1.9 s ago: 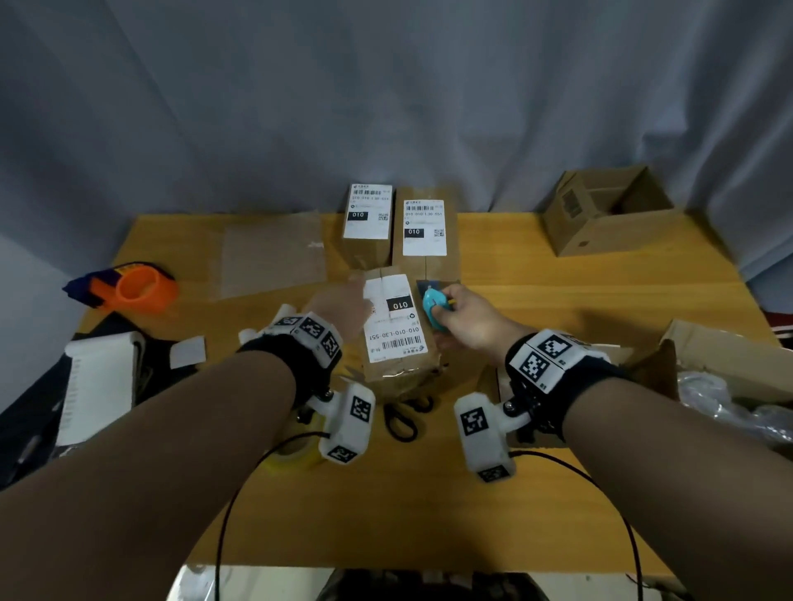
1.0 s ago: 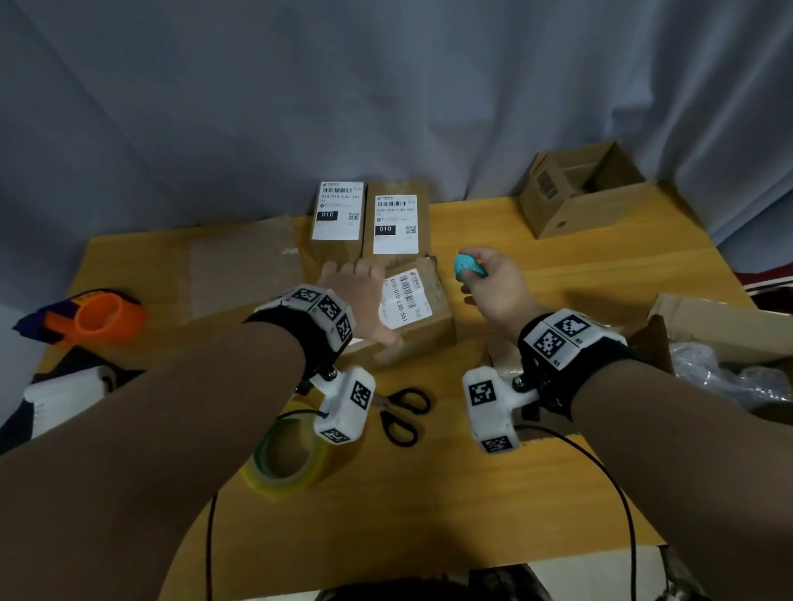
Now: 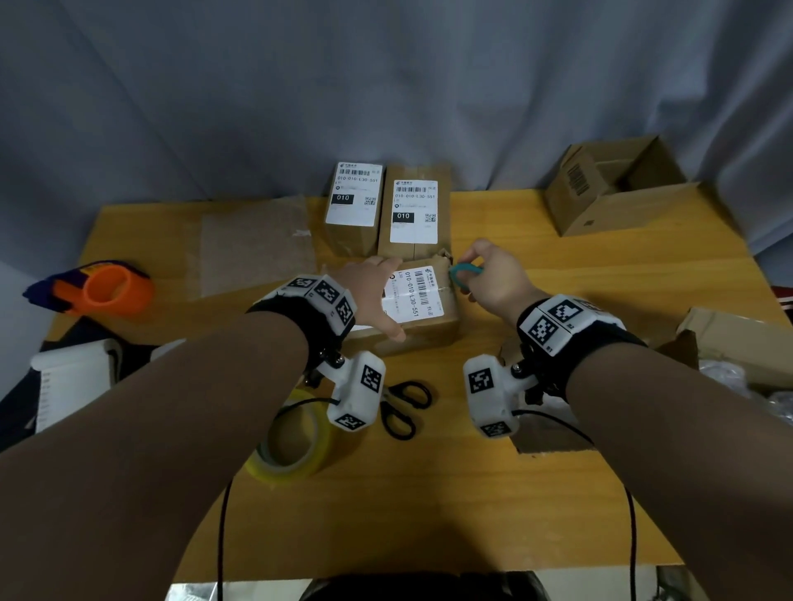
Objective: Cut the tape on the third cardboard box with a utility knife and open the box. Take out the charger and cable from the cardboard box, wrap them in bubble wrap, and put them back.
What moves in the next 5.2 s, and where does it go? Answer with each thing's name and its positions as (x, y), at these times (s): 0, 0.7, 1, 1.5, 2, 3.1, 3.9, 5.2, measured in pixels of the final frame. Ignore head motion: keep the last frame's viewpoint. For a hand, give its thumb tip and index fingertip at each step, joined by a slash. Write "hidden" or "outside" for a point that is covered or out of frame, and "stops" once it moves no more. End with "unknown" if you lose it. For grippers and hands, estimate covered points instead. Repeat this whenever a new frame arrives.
cardboard box with white shipping label: (399, 305) (399, 304) (399, 305) (388, 317) (390, 308) (378, 302) (384, 315) (412, 317)
small turquoise utility knife: (463, 271) (468, 298) (474, 316) (470, 331) (471, 321) hidden hidden hidden
left hand: (403, 340)/(397, 255) (404, 342)/(396, 254) (404, 338)/(395, 253) (368, 314)/(354, 269) (351, 293)/(331, 269) (349, 294)/(339, 285) (361, 360)/(355, 293) (391, 357)/(381, 257)
right hand: (459, 270)/(461, 264) (457, 296)/(462, 291) (465, 311)/(468, 306) (468, 337)/(468, 325) (472, 309)/(483, 314) (419, 325)/(427, 309) (403, 317)/(420, 302) (430, 350)/(446, 257)

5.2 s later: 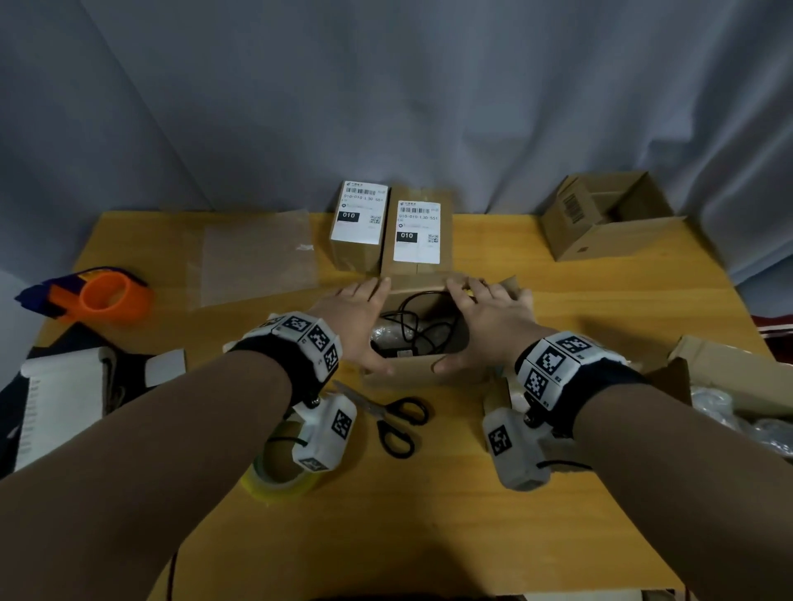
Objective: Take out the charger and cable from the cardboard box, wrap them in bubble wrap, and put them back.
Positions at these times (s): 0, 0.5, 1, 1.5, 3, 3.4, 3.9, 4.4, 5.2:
cardboard box with white shipping label: (415, 335) (427, 335) (433, 333) (431, 333) (410, 326) (410, 327) (412, 317) (424, 314) (426, 296)
black charger with cable: (419, 327) (438, 324) (430, 330) (427, 330) (283, 271) (322, 352) (326, 360) (323, 364) (320, 371)
left hand: (394, 373)/(386, 274) (433, 329)/(426, 318) (404, 345)/(393, 350) (391, 345)/(396, 331) (286, 288)/(270, 269) (337, 360)/(312, 361) (310, 262)/(316, 252) (335, 276)/(357, 257) (318, 335)/(305, 354)
right hand: (433, 368)/(450, 277) (434, 369)/(450, 277) (437, 370)/(453, 278) (436, 369)/(452, 278) (427, 370)/(448, 277) (425, 372)/(449, 281) (392, 360)/(402, 312) (417, 365)/(421, 349) (412, 340)/(419, 332)

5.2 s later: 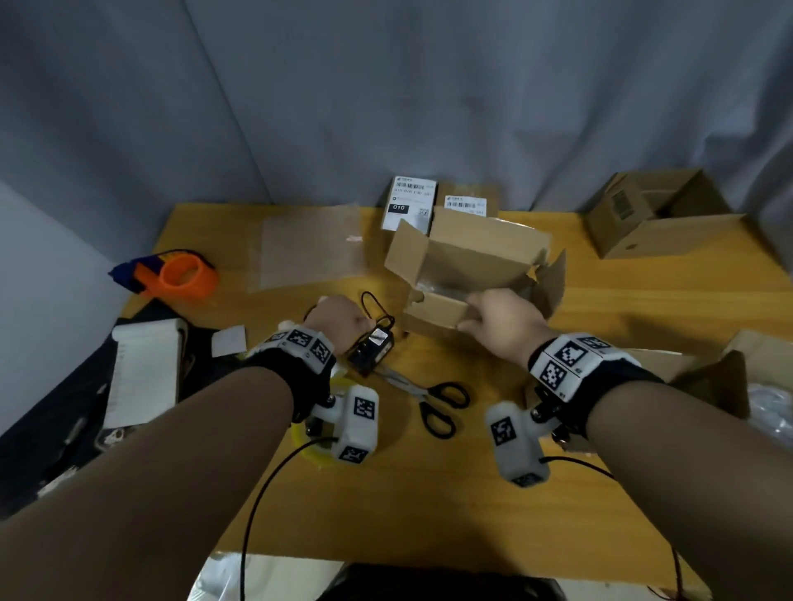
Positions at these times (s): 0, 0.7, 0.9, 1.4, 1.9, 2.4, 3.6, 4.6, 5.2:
cardboard box with white shipping label: (475, 280) (658, 221) (660, 266) (671, 301) (670, 293) stops
black charger with cable: (370, 347) (372, 337) (373, 334) (374, 327) (374, 327) (374, 327) (374, 327) (355, 330) (352, 260)
plain open cardboard box: (657, 214) (657, 214) (657, 214) (657, 214) (666, 202) (652, 201) (418, 271) (459, 319) (439, 324)
left hand: (370, 315)/(356, 332) (482, 250)/(483, 252) (518, 261)/(516, 259) (532, 276)/(526, 275) (599, 181)/(594, 179) (554, 206)/(548, 204) (355, 256)/(356, 262) (365, 348)/(369, 323) (386, 256)/(380, 233)
right hand: (459, 322)/(465, 315) (646, 264)/(636, 249) (666, 310)/(658, 301) (683, 333)/(682, 337) (661, 203)/(677, 203) (651, 187)/(656, 196) (470, 270)/(464, 241) (526, 317)/(513, 281) (347, 251)/(383, 172)

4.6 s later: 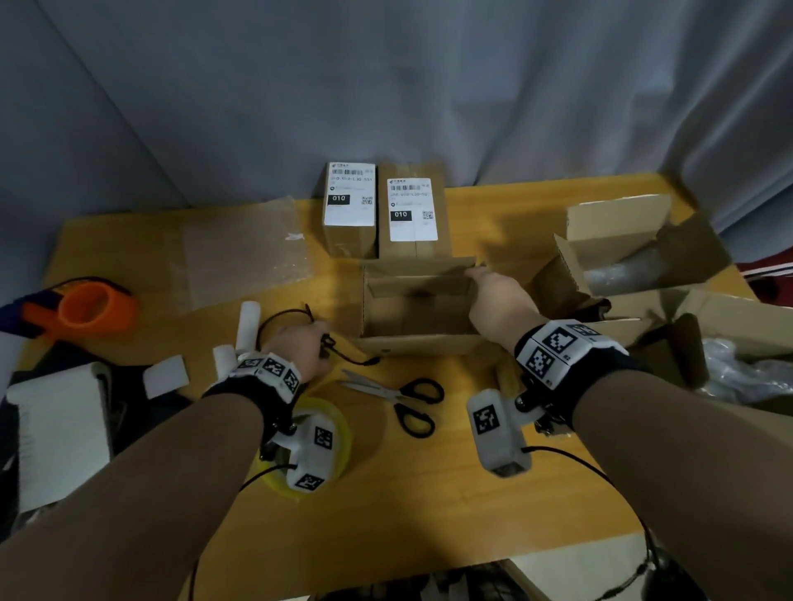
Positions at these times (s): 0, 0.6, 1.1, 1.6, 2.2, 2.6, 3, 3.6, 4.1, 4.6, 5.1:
black charger with cable: (312, 341) (297, 284) (320, 279) (314, 246) (309, 251) (331, 256) (310, 230) (329, 237) (323, 228) (334, 253) (355, 251)
clear bubble wrap sheet: (245, 252) (245, 252) (245, 252) (245, 252) (245, 252) (245, 252) (245, 252) (245, 252) (249, 248) (239, 213) (339, 214)
left hand: (326, 358)/(326, 329) (338, 271)/(325, 240) (348, 250)/(341, 218) (342, 241)/(321, 213) (330, 263)/(320, 242) (293, 228)/(295, 213) (314, 207)/(331, 243) (312, 240)/(319, 252) (256, 282)/(263, 268) (218, 208)/(226, 231) (282, 172)/(326, 198)
right hand: (489, 302)/(471, 265) (289, 272)/(317, 168) (310, 279)/(317, 236) (331, 228)/(311, 223) (281, 213)/(311, 201) (324, 214)/(326, 218) (317, 183)/(304, 188) (324, 215)/(333, 210) (318, 205)/(328, 202) (324, 224)/(349, 218) (324, 215)/(351, 189)

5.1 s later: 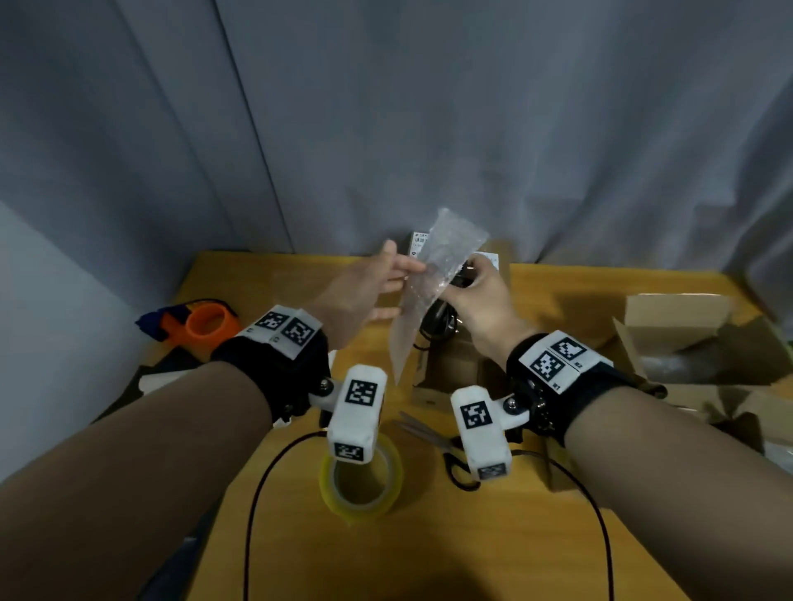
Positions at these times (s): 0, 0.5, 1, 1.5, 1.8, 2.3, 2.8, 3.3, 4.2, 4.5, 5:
black charger with cable: (444, 310) (449, 304) (426, 289) (426, 285) (434, 286) (445, 297) (469, 301) (512, 295) (445, 374) stops
clear bubble wrap sheet: (430, 279) (456, 295) (432, 288) (429, 283) (437, 281) (448, 296) (472, 302) (516, 284) (443, 379) (442, 376) (438, 373)
left hand: (399, 245)/(426, 267) (473, 298)/(473, 290) (448, 280)/(442, 297) (440, 274)/(442, 292) (467, 277)/(457, 280) (468, 318)/(444, 278) (497, 326)/(467, 282) (460, 361)/(450, 355) (445, 402)/(438, 331) (445, 404)/(453, 351) (446, 400)/(415, 368)
right hand: (420, 279)/(443, 261) (451, 263)/(442, 252) (484, 250)/(471, 247) (476, 266)/(476, 268) (468, 280)/(464, 271) (454, 269)/(484, 270) (464, 301)/(464, 297) (513, 287)/(521, 271) (462, 352)/(457, 332) (457, 384)/(449, 368) (452, 386)/(457, 380)

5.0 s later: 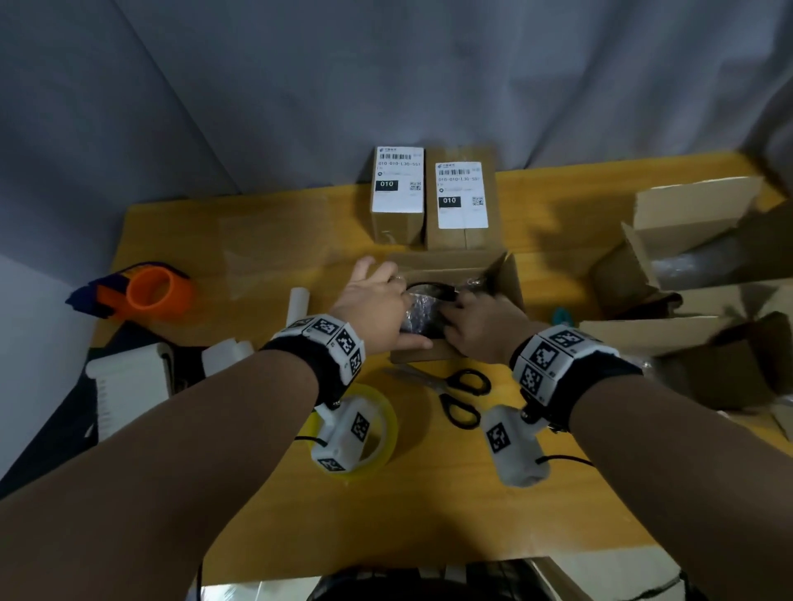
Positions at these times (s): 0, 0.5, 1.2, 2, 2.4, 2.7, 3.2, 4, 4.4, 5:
clear bubble wrap sheet: (424, 311) (440, 312) (440, 312) (440, 312) (440, 312) (440, 312) (440, 312) (440, 312) hidden hidden
clear bubble wrap sheet: (279, 242) (279, 242) (262, 227) (290, 230) (332, 215) (427, 224) (474, 233) (523, 185) (456, 292) (450, 295)
left hand: (435, 342)/(397, 311) (417, 288)/(416, 274) (324, 264)/(312, 229) (319, 236)/(318, 236) (331, 157)/(335, 164) (354, 126)/(365, 137) (415, 190)/(383, 168) (442, 293)/(429, 297) (429, 342)/(401, 306) (419, 311)/(428, 302)
right hand: (441, 325)/(446, 316) (436, 284)/(440, 296) (386, 220)/(380, 210) (405, 231)/(395, 220) (392, 209)/(422, 168) (450, 195)/(456, 167) (524, 172)/(533, 148) (533, 153)/(526, 152) (461, 313)/(428, 291) (458, 317)/(468, 313)

